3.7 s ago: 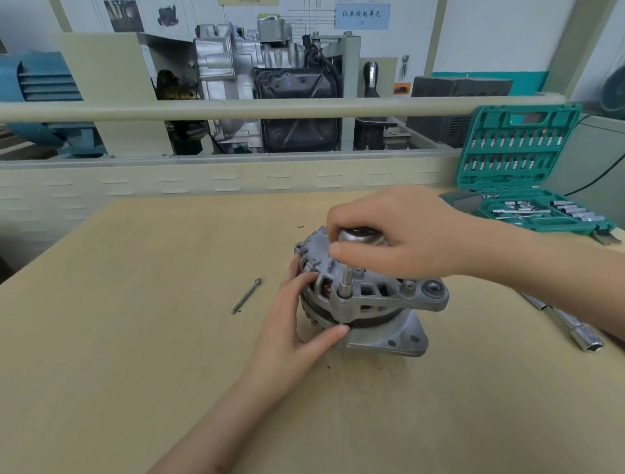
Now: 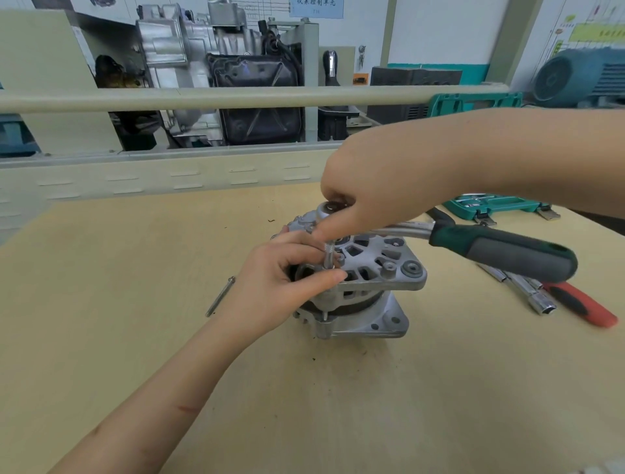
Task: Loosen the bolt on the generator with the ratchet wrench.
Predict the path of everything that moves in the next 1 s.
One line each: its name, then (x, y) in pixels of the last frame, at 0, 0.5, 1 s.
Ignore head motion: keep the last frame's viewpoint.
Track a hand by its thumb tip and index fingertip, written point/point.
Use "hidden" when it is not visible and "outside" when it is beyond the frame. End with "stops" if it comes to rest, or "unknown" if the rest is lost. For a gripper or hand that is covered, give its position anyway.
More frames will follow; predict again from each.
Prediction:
ratchet wrench with green and grey handle: hidden (338, 207) (447, 249)
left hand: (344, 273)/(341, 271) (333, 280)/(341, 269) (334, 279)/(330, 275)

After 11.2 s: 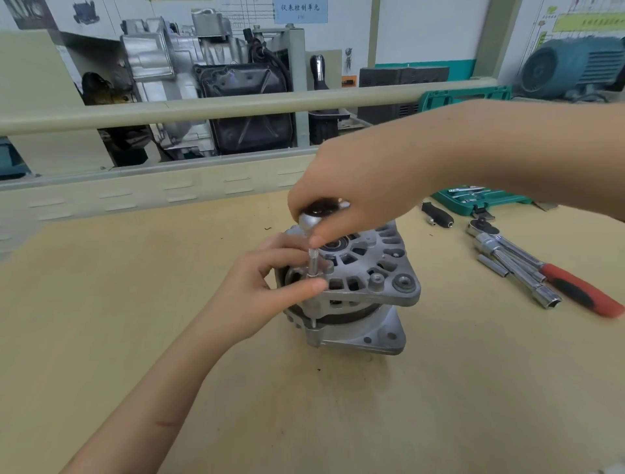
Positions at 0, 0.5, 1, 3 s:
left hand: (331, 286)/(332, 277) (341, 280)/(315, 269) (306, 282)/(317, 277) (319, 282)/(328, 271)

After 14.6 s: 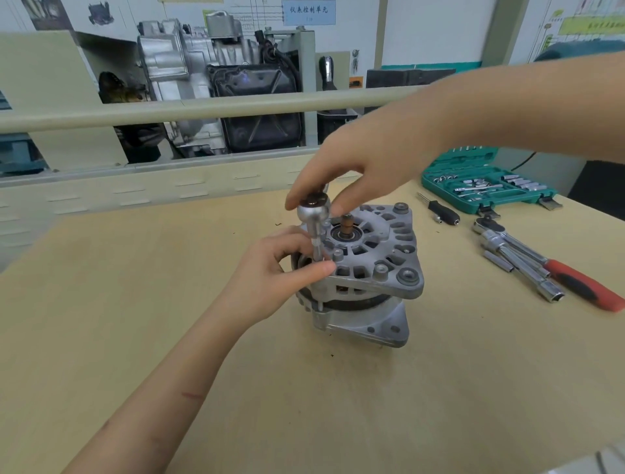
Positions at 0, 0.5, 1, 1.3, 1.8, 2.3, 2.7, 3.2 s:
ratchet wrench with green and grey handle: hidden hidden (419, 207) (423, 213) (441, 70) (469, 232) (512, 238) (561, 264)
left hand: (333, 264)/(321, 268) (336, 266)/(321, 267) (337, 263)/(328, 268) (339, 264)/(325, 268) (325, 104)/(335, 124) (372, 192)/(373, 224) (420, 190)/(418, 224) (454, 191)/(482, 239)

